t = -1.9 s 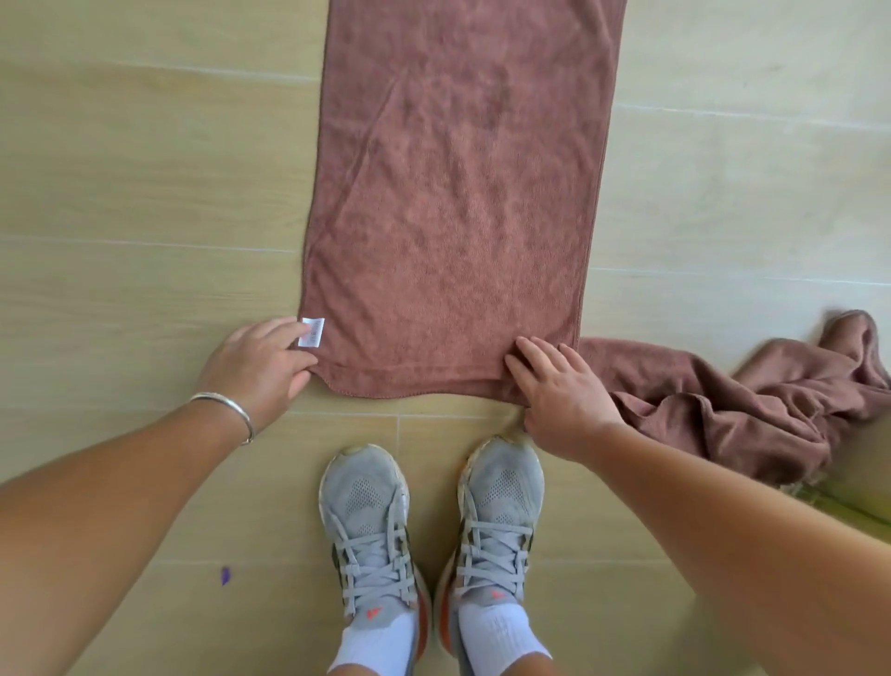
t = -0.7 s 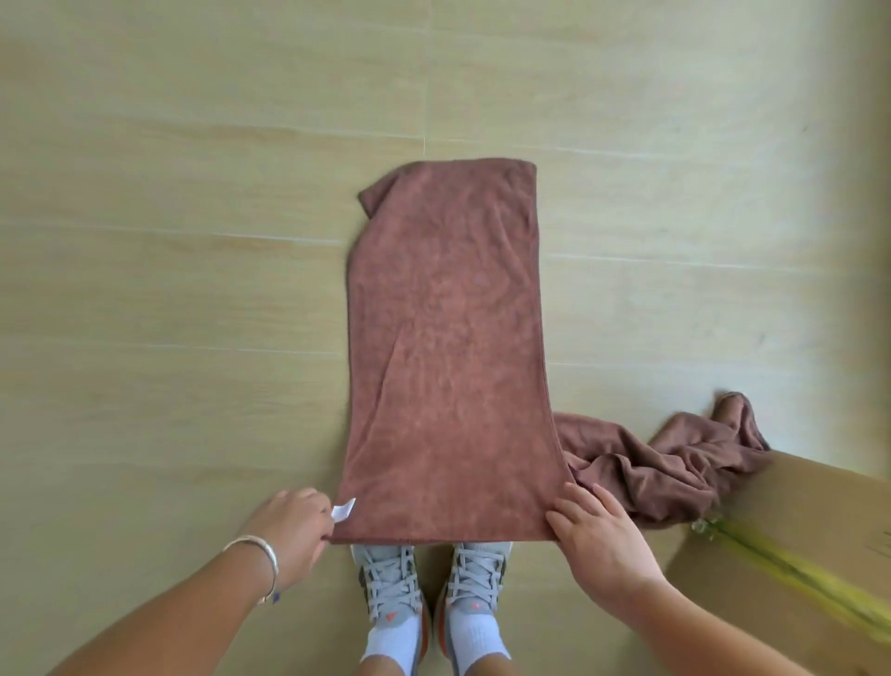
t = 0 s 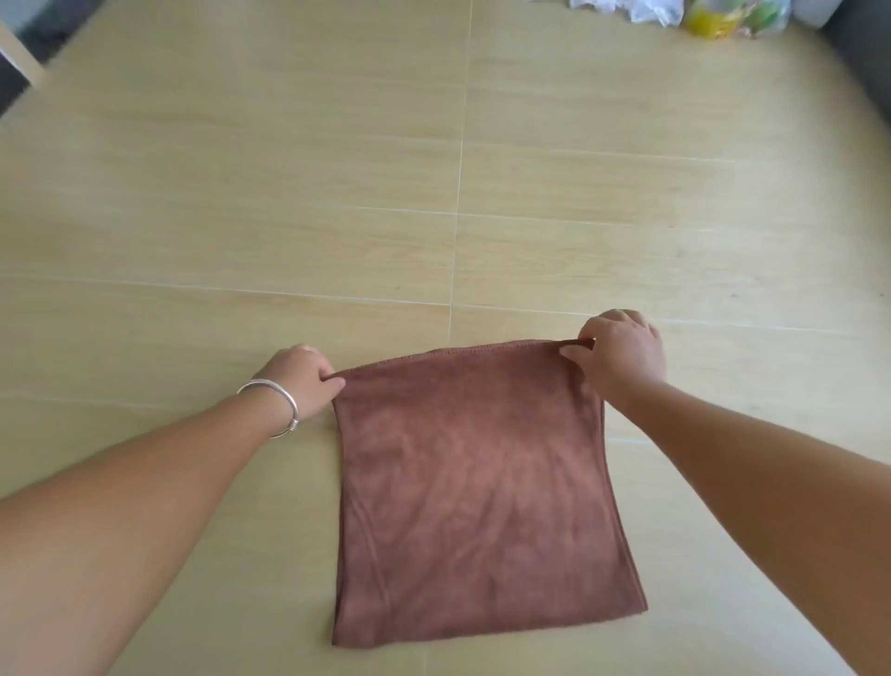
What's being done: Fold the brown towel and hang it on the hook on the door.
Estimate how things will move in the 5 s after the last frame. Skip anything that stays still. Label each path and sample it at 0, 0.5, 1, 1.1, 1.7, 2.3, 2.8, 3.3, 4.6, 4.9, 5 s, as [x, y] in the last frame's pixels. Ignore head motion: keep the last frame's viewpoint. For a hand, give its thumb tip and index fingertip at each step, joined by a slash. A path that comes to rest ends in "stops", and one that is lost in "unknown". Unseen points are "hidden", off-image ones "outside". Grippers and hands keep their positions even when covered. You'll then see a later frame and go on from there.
brown towel: [480, 491] [478, 483] [463, 404] [464, 405] [465, 401] [543, 125] hidden hidden hidden hidden hidden
left hand: [337, 378]/[326, 393] [424, 598]/[423, 520] [402, 512]/[405, 449] [386, 538]/[393, 473] [356, 500]/[364, 471] unknown
right hand: [565, 347]/[579, 346] [527, 498]/[528, 449] [524, 477]/[513, 431] [532, 509]/[520, 458] [564, 516]/[555, 490] unknown

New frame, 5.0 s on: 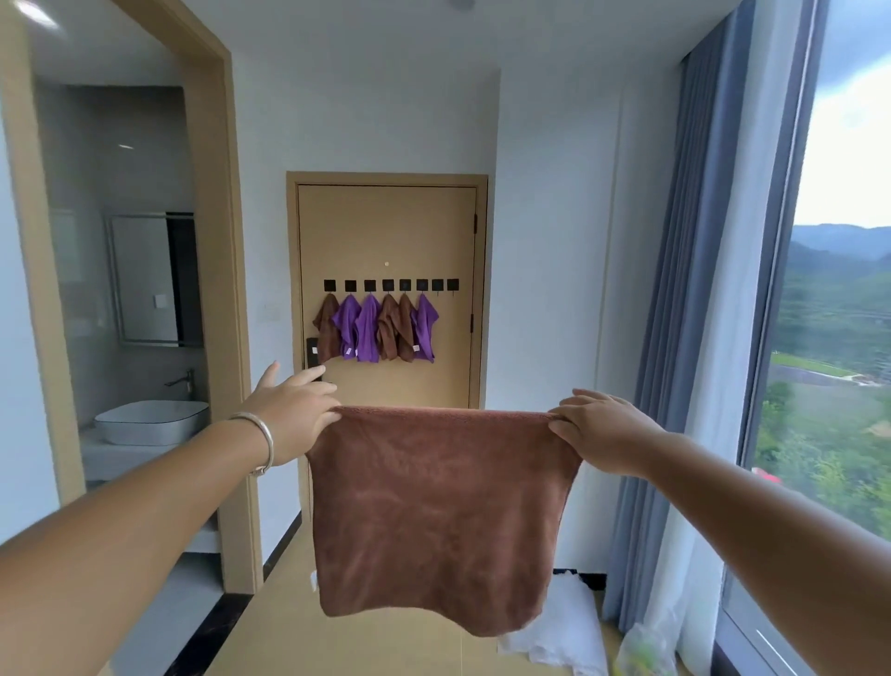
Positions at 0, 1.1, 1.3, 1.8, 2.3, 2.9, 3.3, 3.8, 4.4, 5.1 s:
brown towel: [439, 513] [441, 376] [427, 365] [411, 342] [426, 329] [424, 310] [421, 304] [427, 302] [429, 314] [421, 305]
left hand: [331, 406]/[343, 408] [386, 351]/[387, 352] [382, 341]/[383, 342] [379, 329]/[381, 329] [395, 314]/[395, 311] [406, 297]/[409, 293] [408, 299]/[414, 300] [418, 292]/[426, 287] [431, 312]/[431, 311] [449, 296]/[452, 291]
right hand: [550, 413]/[541, 418] [486, 353]/[487, 362] [471, 342]/[474, 351] [452, 330]/[455, 338] [454, 311]/[456, 316] [458, 298]/[460, 303] [458, 292]/[454, 292] [451, 292]/[448, 289] [441, 309]/[441, 307] [465, 303]/[465, 299]

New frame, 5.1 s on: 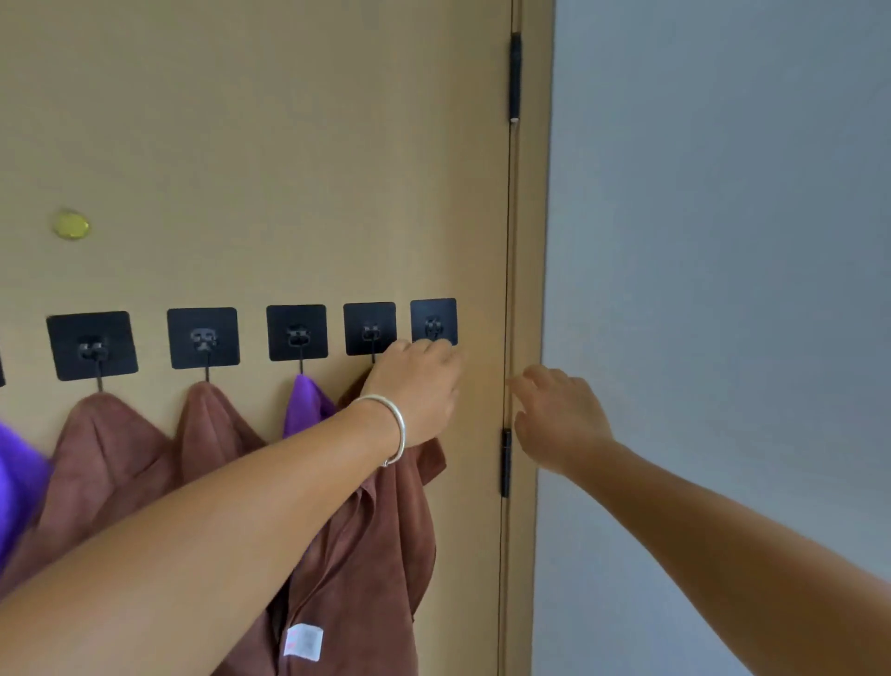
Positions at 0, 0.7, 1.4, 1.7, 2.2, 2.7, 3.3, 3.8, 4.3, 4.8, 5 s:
left hand: [455, 380]/[459, 356] [882, 511]/outside unknown
right hand: [524, 407]/[509, 381] outside unknown

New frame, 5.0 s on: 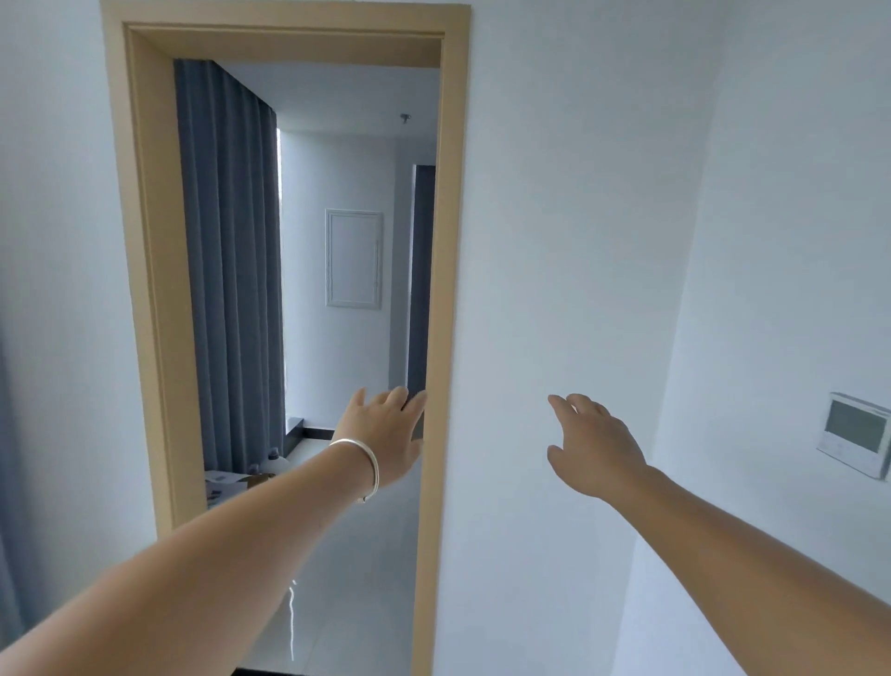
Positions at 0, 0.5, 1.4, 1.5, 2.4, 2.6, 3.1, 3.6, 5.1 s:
left hand: [423, 431]/[424, 386] [297, 390]/[289, 358] outside outside outside outside outside outside unknown
right hand: [555, 441]/[554, 392] [390, 379]/[385, 352] outside outside outside outside outside outside unknown

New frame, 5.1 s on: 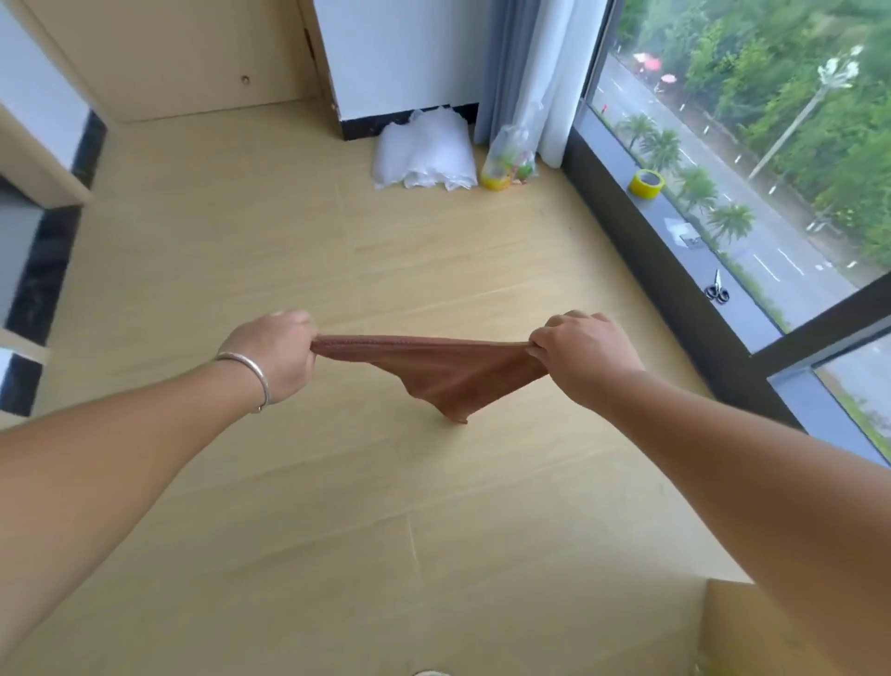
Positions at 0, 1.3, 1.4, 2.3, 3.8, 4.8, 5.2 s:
brown towel: [445, 371] [380, 631] [390, 606] [393, 535] hidden hidden outside
left hand: [305, 340]/[311, 345] [335, 604]/[332, 611] [336, 556]/[334, 561] [383, 553]/[376, 525] unknown
right hand: [527, 337]/[533, 349] [470, 552]/[477, 551] [463, 513]/[469, 513] [428, 557]/[421, 528] unknown

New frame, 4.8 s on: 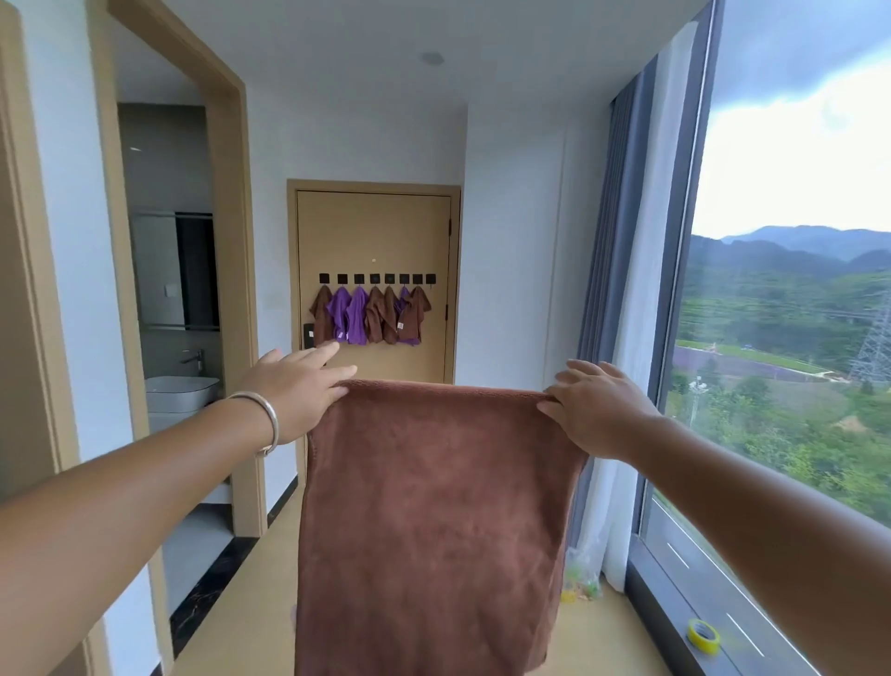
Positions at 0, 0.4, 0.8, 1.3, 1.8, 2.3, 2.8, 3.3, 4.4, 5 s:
brown towel: [439, 530] [426, 473] [409, 412] [407, 389] [417, 360] [405, 346] [399, 336] [412, 325] [423, 309] [427, 307]
left hand: [341, 381]/[355, 363] [347, 375]/[356, 364] [352, 344]/[359, 338] [362, 332]/[367, 327] [378, 320]/[380, 319] [373, 312]/[377, 310] [373, 308]/[376, 307] [388, 298]/[390, 298] [407, 291]/[413, 289] [418, 284]/[424, 284]
right hand: [539, 399]/[540, 397] [496, 379]/[496, 372] [465, 345]/[468, 340] [452, 334]/[454, 334] [451, 322]/[451, 322] [434, 311]/[436, 312] [424, 307]/[427, 310] [431, 294]/[435, 296] [446, 284]/[445, 285] [438, 283]/[439, 284]

